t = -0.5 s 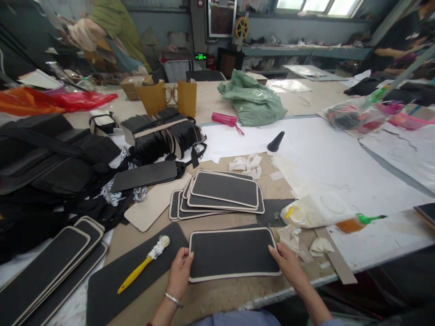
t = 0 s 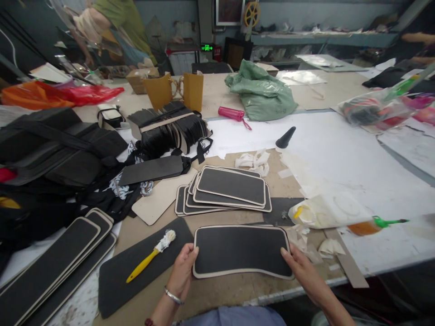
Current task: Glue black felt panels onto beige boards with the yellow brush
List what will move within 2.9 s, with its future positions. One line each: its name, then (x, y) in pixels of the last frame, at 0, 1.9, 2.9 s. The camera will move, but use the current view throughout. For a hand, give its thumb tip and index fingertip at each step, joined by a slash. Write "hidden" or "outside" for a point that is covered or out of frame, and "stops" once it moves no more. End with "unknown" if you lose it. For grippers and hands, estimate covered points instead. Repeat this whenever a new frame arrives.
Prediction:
beige board with black felt panel: (242, 250) (230, 188) (234, 187)
left hand: (200, 247)/(199, 252) (195, 180)/(194, 184) (176, 271)/(178, 258)
right hand: (281, 249)/(273, 244) (265, 190)/(265, 194) (274, 242)/(274, 236)

